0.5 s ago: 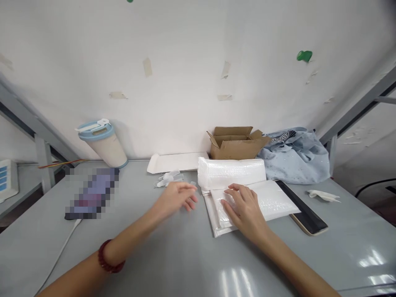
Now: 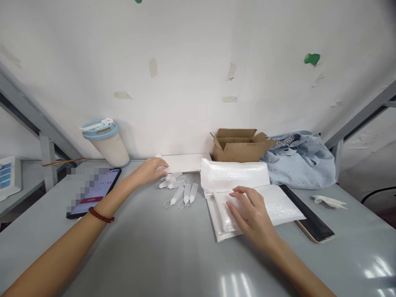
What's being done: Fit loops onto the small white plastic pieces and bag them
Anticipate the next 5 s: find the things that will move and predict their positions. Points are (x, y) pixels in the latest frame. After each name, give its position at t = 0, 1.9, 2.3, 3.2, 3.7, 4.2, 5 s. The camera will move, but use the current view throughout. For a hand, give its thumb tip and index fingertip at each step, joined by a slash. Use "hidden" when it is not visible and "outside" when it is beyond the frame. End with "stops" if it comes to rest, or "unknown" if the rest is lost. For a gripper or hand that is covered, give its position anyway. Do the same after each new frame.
white bubble mailer with open flap: (183, 163) (226, 215) (236, 238) (236, 226) stops
left hand: (167, 170)/(169, 169) (192, 218)/(197, 215) (204, 236)/(194, 241) (172, 194)/(173, 197) (196, 224)/(203, 230) (184, 200)/(192, 199) (172, 193)/(170, 207)
right hand: (232, 203)/(230, 196) (221, 232)/(211, 219) (215, 253)/(198, 225) (231, 235)/(211, 211) (229, 240)/(208, 217) (230, 235)/(210, 214) (230, 234)/(210, 213)

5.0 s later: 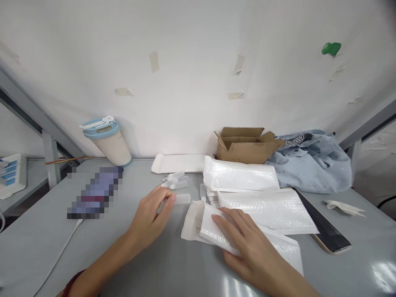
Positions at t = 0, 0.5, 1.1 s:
left hand: (173, 196)/(171, 211) (196, 254)/(192, 241) (190, 230)/(203, 236)

